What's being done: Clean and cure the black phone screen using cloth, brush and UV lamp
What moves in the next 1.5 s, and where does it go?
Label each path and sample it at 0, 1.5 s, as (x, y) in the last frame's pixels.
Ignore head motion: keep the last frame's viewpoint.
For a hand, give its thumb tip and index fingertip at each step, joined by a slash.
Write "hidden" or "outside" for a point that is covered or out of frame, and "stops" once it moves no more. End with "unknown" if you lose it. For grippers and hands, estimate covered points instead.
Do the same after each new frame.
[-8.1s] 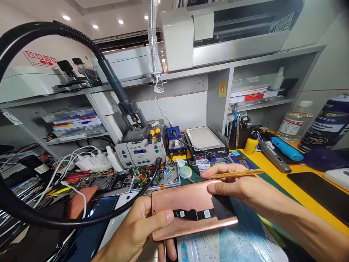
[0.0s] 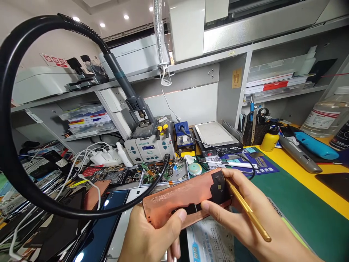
gold-handled craft knife: (246, 207) (253, 188)
left hand: (190, 208)/(192, 194) (180, 201)/(184, 192)
right hand: (209, 197)/(210, 182) (219, 187)/(218, 186)

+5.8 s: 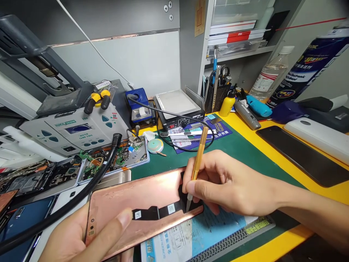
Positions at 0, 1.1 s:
right hand: (186, 198)/(192, 197) (186, 188)/(194, 195)

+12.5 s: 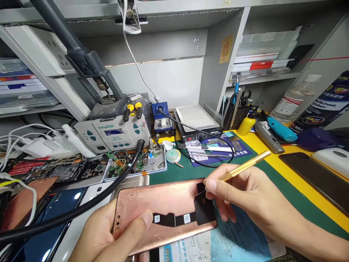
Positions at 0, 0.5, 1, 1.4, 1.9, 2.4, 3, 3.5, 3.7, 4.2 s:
gold-handled craft knife: (239, 170) (238, 168) (237, 169) (238, 181) (238, 180) (201, 182) (200, 176) (201, 178) (201, 178) (201, 185)
right hand: (205, 183)/(211, 196) (212, 176)/(213, 189) (215, 174)/(210, 193) (218, 194)/(212, 205) (220, 188)/(209, 196) (221, 169)/(210, 172) (224, 162)/(206, 162) (221, 163)/(207, 166) (219, 162)/(204, 168) (210, 167)/(225, 206)

